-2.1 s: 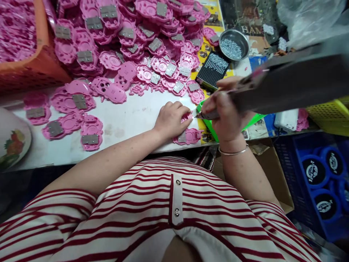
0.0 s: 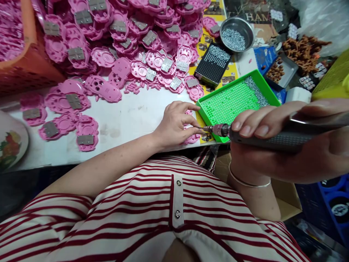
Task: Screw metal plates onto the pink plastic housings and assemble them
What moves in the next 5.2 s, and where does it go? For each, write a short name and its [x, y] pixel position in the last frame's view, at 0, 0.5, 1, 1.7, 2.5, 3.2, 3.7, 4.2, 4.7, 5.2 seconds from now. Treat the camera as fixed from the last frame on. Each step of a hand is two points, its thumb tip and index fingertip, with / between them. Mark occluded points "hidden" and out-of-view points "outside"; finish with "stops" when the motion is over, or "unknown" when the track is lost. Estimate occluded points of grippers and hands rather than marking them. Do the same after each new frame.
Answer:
grey electric screwdriver: hidden hidden [275, 106] [249, 71] [255, 100] [251, 84] [249, 74] [265, 71] [315, 134] [316, 130]
pink housing with metal plate: [187, 116] [186, 117] [185, 116] [189, 118] [188, 118] [189, 118] [189, 118] [189, 117] [182, 119] [179, 115]
left hand: [203, 129]/[199, 128] [200, 132]/[198, 129] [189, 121]/[187, 122] [190, 121]/[187, 122] [190, 117]/[189, 116] [189, 118]/[187, 121] [189, 117]/[187, 119] [187, 118]/[185, 119] [184, 123]/[183, 123] [182, 123]/[179, 122]

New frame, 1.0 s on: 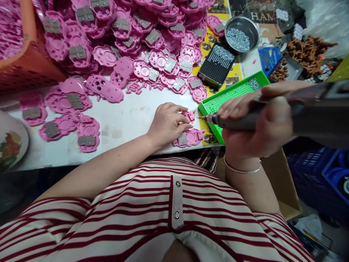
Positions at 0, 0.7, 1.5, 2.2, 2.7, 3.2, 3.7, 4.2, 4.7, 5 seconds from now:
grey electric screwdriver: [289, 116] [260, 77] [267, 109] [262, 90] [259, 80] [279, 79] [329, 145] [329, 141] outside outside
left hand: [191, 123]/[189, 124] [192, 123]/[190, 124] [193, 119]/[191, 118] [192, 120]/[190, 122] [191, 119]/[189, 121] [189, 119]/[188, 121] [186, 125]/[185, 124] [184, 125]/[181, 124] [190, 132]/[186, 134] [190, 132]/[186, 132]
right hand: [272, 93]/[251, 95] [215, 75]/[216, 71] [260, 96]/[254, 84] [226, 85]/[224, 80] [215, 83]/[212, 81] [225, 72]/[223, 72] [290, 128]/[282, 118] [286, 125]/[273, 113] [305, 140]/[314, 131] [296, 151]/[292, 138]

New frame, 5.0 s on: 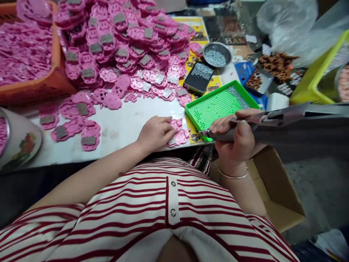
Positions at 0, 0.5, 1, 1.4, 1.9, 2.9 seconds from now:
grey electric screwdriver: [281, 130] [238, 122] [234, 111] [225, 112] [227, 99] [273, 123]
left hand: [175, 130]/[174, 132] [183, 143]/[181, 143] [183, 142]/[181, 142] [183, 142]/[180, 142] [183, 141]/[180, 141] [178, 129]/[180, 131]
right hand: [233, 124]/[232, 117] [202, 122]/[201, 114] [191, 113]/[194, 118] [192, 112]/[193, 107] [185, 112]/[190, 111] [242, 118]/[239, 114]

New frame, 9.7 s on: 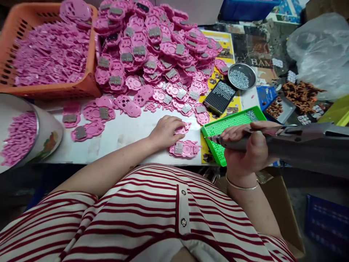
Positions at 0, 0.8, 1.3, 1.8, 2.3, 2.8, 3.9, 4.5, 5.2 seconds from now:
grey electric screwdriver: [286, 143] [253, 118] [259, 122] [296, 145] [292, 140] [273, 124] hidden [335, 160] [312, 168]
pink housing with metal plate: [181, 129] [189, 134] [189, 132] [185, 133] [185, 133] [188, 132] [189, 132] [185, 141] [184, 152]
left hand: [183, 133]/[184, 126] [191, 133]/[194, 127] [192, 134]/[195, 127] [191, 136]/[193, 128] [191, 136]/[193, 127] [191, 135]/[191, 124] [191, 135]/[191, 127] [193, 144]/[197, 129] [185, 159]/[194, 147]
right hand: [252, 131]/[251, 125] [210, 114]/[207, 114] [227, 113]/[228, 115] [251, 129]/[248, 129] [248, 128]/[247, 126] [246, 114]/[240, 114] unknown

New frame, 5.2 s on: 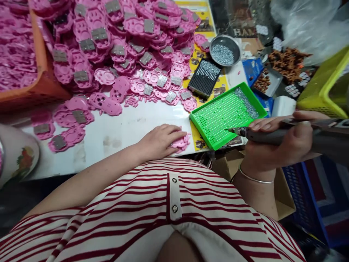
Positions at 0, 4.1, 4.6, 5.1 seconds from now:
grey electric screwdriver: [297, 135] hidden hidden [239, 144]
pink housing with metal plate: [67, 139] [67, 139] [67, 139] [152, 135]
pink housing with metal plate: [74, 117] [68, 111] [73, 120] [78, 130]
left hand: [178, 148]/[186, 135] [93, 114]/[77, 94] [112, 128]/[101, 113] [161, 138]/[160, 123]

